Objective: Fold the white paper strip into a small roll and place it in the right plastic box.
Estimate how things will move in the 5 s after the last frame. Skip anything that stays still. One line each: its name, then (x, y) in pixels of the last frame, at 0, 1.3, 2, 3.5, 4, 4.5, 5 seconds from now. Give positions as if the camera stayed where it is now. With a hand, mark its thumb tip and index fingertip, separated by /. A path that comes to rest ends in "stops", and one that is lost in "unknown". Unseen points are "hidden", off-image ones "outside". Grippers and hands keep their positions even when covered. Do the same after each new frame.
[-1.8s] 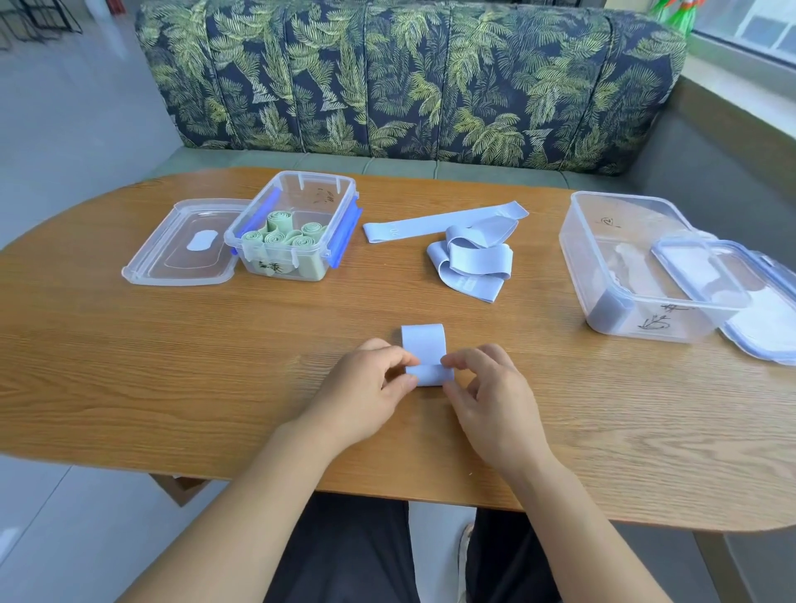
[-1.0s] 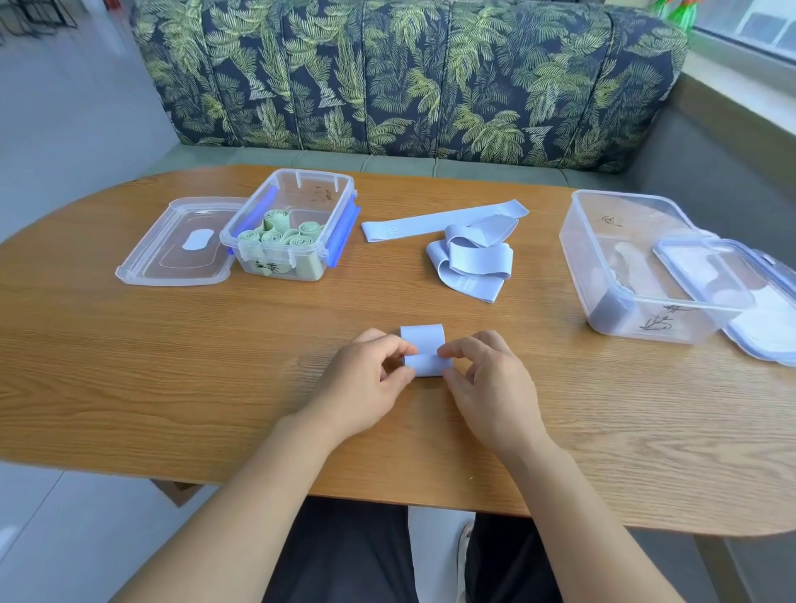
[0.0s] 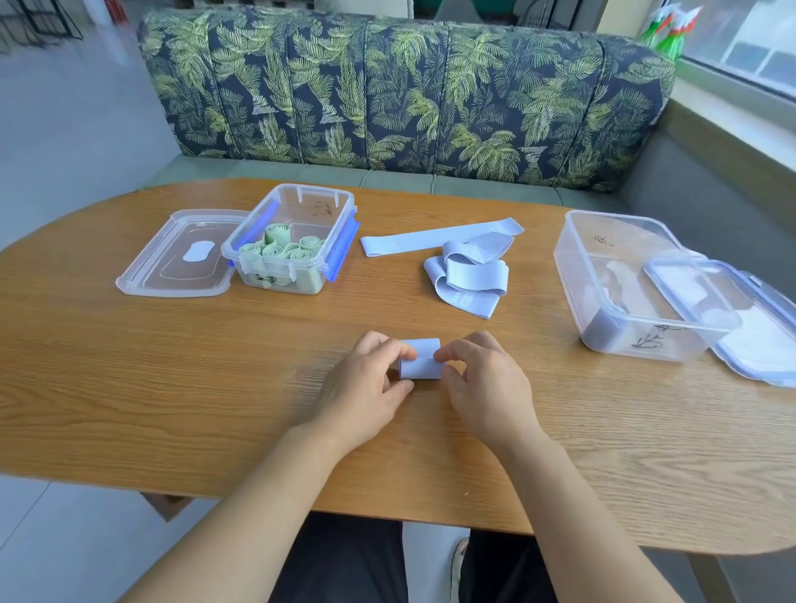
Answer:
white paper strip: (420, 361) (419, 347) (430, 348) (659, 272) (644, 320) (631, 332) (626, 332)
left hand: (409, 381)/(416, 360) (416, 355)/(413, 325) (425, 361)/(426, 345) (667, 282)/(660, 272) (601, 280)/(565, 278) (603, 287)/(587, 285) (604, 286)/(584, 282)
right hand: (450, 361)/(436, 354) (441, 343)/(431, 334) (448, 345)/(445, 326) (689, 272)/(671, 256) (664, 313)/(671, 318) (637, 318)/(645, 315) (634, 319)/(636, 318)

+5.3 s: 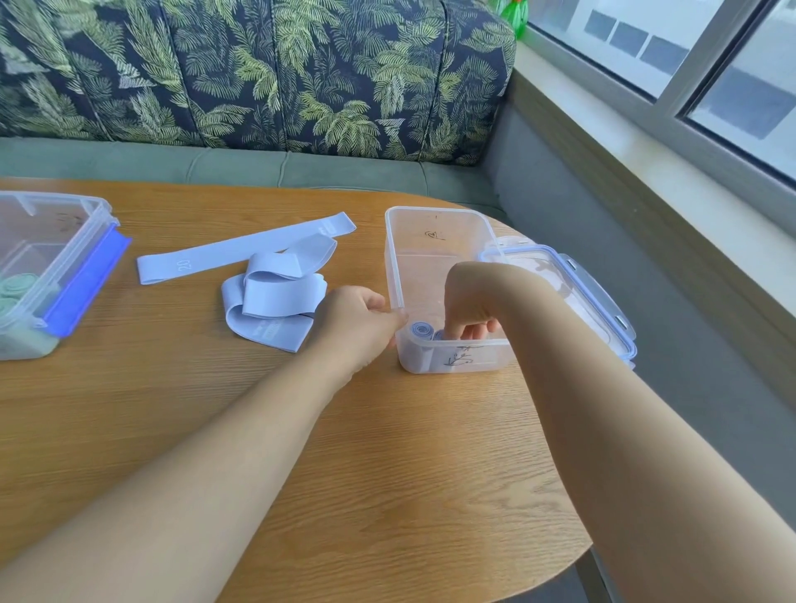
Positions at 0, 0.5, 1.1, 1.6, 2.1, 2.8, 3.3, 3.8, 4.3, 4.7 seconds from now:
white paper strip: (282, 291) (282, 291) (282, 291) (282, 291) (263, 270) (243, 139) (175, 232) (206, 271) (226, 309) (198, 394)
left hand: (406, 304)/(385, 296) (399, 306)/(377, 294) (334, 324)/(321, 311) (176, 399)/(155, 346) (168, 404)/(148, 342) (158, 407)/(144, 351) (164, 322)/(135, 254) (132, 424)/(138, 429) (63, 322)/(77, 319) (117, 285)/(146, 259)
right hand: (453, 337)/(460, 333) (447, 337)/(449, 331) (448, 279)/(449, 288) (304, 322)/(299, 308) (260, 300)/(256, 300) (260, 78)/(239, 62) outside (260, 81)/(245, 59) (343, 232)/(332, 224) (259, 473)/(234, 477)

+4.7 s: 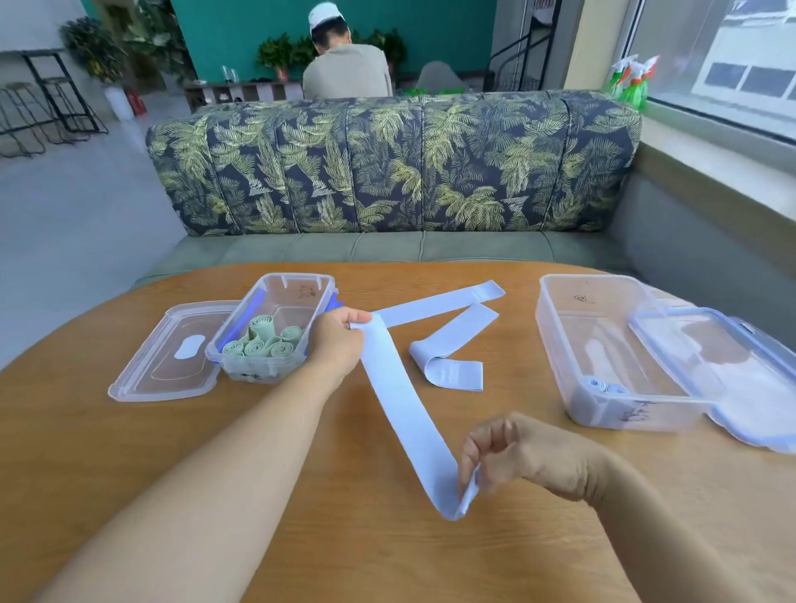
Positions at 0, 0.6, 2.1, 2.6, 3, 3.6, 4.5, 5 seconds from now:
white paper strip: (410, 420) (391, 434) stops
left hand: (351, 336)/(369, 317) (368, 337)/(393, 326) (393, 480)/(398, 436) (390, 468)/(400, 431) (399, 494)/(402, 485) (400, 536)/(397, 526) (390, 540)/(389, 538) (388, 534)/(389, 530)
right hand: (481, 483)/(461, 484) (407, 530)/(398, 520) (410, 528)/(397, 532) (412, 538)/(403, 544) (412, 537)/(402, 540) (412, 540)/(402, 539) (413, 514)/(413, 533) (407, 520)/(409, 531)

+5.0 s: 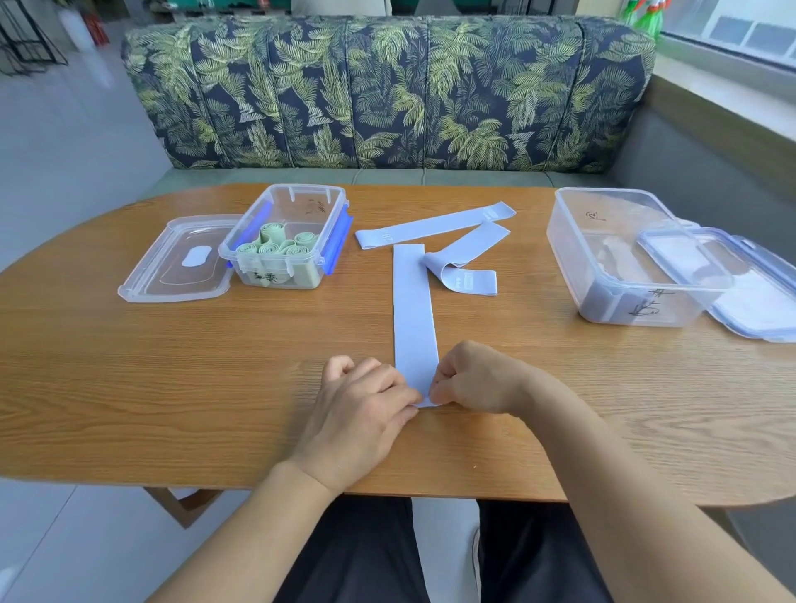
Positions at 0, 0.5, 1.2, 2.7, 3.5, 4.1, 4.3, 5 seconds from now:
white paper strip: (414, 326) (414, 326) (414, 324) (414, 320) (413, 318) (414, 315) stops
left hand: (415, 405)/(416, 403) (417, 399)/(421, 404) (415, 391)/(417, 400) (421, 387)/(414, 391) (412, 382)/(409, 384) (407, 376)/(408, 376) (406, 368)/(407, 373) (406, 361)/(411, 359)
right hand: (433, 395)/(435, 402) (439, 403)/(432, 400) (436, 388)/(433, 395) (425, 389)/(424, 394) (437, 379)/(440, 397) (439, 377)/(429, 364) (438, 380)/(433, 368) (439, 367)/(434, 347)

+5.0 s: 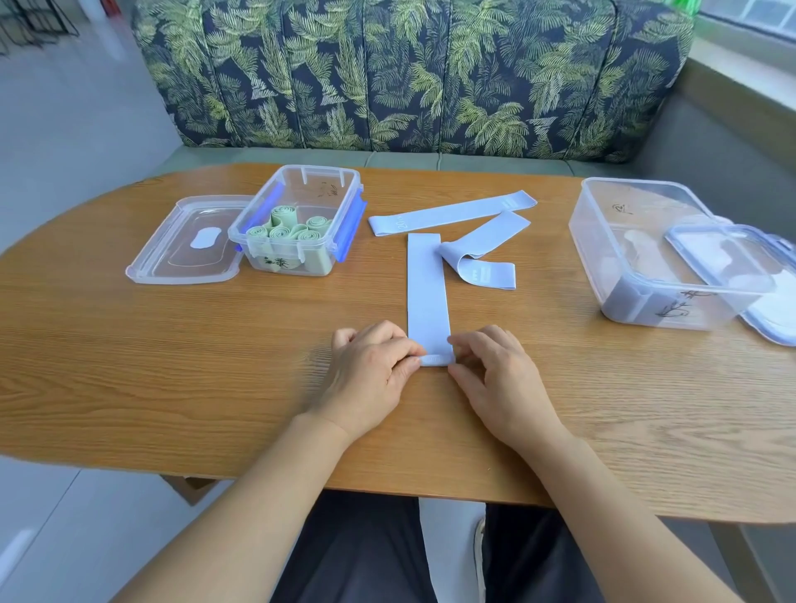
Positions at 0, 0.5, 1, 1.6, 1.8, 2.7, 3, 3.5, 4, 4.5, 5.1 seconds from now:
white paper strip: (428, 302) (431, 325) (438, 352) (438, 348) (437, 346) (436, 333) (436, 329) (435, 323) (435, 319) (435, 316) (433, 311)
left hand: (420, 356)/(425, 353) (423, 379)/(427, 381) (426, 405)/(428, 419) (430, 402)/(437, 396) (430, 400)/(438, 394) (435, 375)/(441, 376) (432, 383)/(436, 372) (430, 363)/(438, 357) (427, 366)/(438, 350) (426, 370)/(436, 335) (419, 344)/(427, 335)
right hand: (454, 362)/(449, 342) (454, 386)/(452, 378) (463, 419)/(457, 403) (458, 409)/(452, 400) (461, 414)/(454, 401) (465, 394)/(457, 385) (461, 383)/(454, 380) (460, 381)/(450, 367) (459, 372)/(449, 353) (462, 362)/(453, 354) (455, 348)/(446, 335)

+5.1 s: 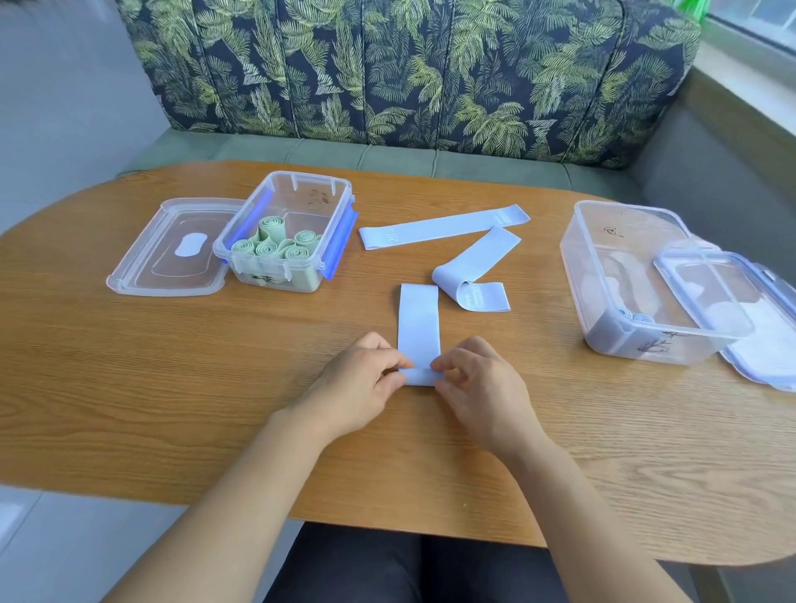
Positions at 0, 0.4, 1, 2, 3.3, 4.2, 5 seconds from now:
white paper strip: (419, 338) (420, 334) (428, 376) (429, 384) (428, 371) (428, 366) (428, 359)
left hand: (403, 371)/(412, 360) (405, 374)/(412, 361) (411, 410)/(419, 397) (415, 413)/(424, 400) (417, 393)/(426, 378) (418, 382)/(427, 364) (411, 374)/(422, 359)
right hand: (439, 377)/(430, 363) (438, 360)/(427, 351) (448, 410)/(437, 395) (448, 408)/(439, 383) (453, 384)/(441, 370) (445, 379)/(433, 358) (445, 371)/(435, 354)

